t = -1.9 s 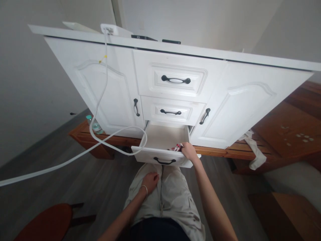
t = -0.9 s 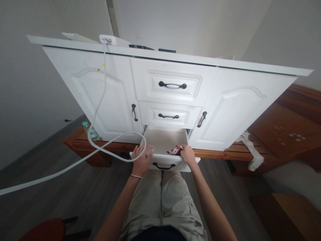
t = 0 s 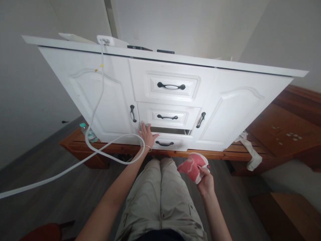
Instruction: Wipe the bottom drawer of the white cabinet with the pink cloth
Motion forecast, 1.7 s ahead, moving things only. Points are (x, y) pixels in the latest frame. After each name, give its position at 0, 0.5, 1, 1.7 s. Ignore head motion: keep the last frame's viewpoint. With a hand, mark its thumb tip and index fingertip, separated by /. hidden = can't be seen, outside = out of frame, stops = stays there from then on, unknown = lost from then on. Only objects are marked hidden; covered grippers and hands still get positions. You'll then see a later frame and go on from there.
pink cloth: (185, 163) (192, 170) (183, 136) (160, 143)
left hand: (159, 133)/(149, 124) (157, 125)/(141, 119) (159, 181)/(154, 168) (157, 180)/(152, 167)

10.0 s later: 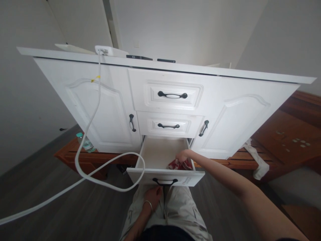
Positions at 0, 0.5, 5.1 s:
pink cloth: (180, 165) (163, 151) (152, 145)
left hand: (160, 189)/(161, 191) (160, 189)/(162, 191) (152, 173)/(152, 173)
right hand: (182, 165)/(180, 165) (165, 147)/(162, 149) (150, 153)/(148, 150)

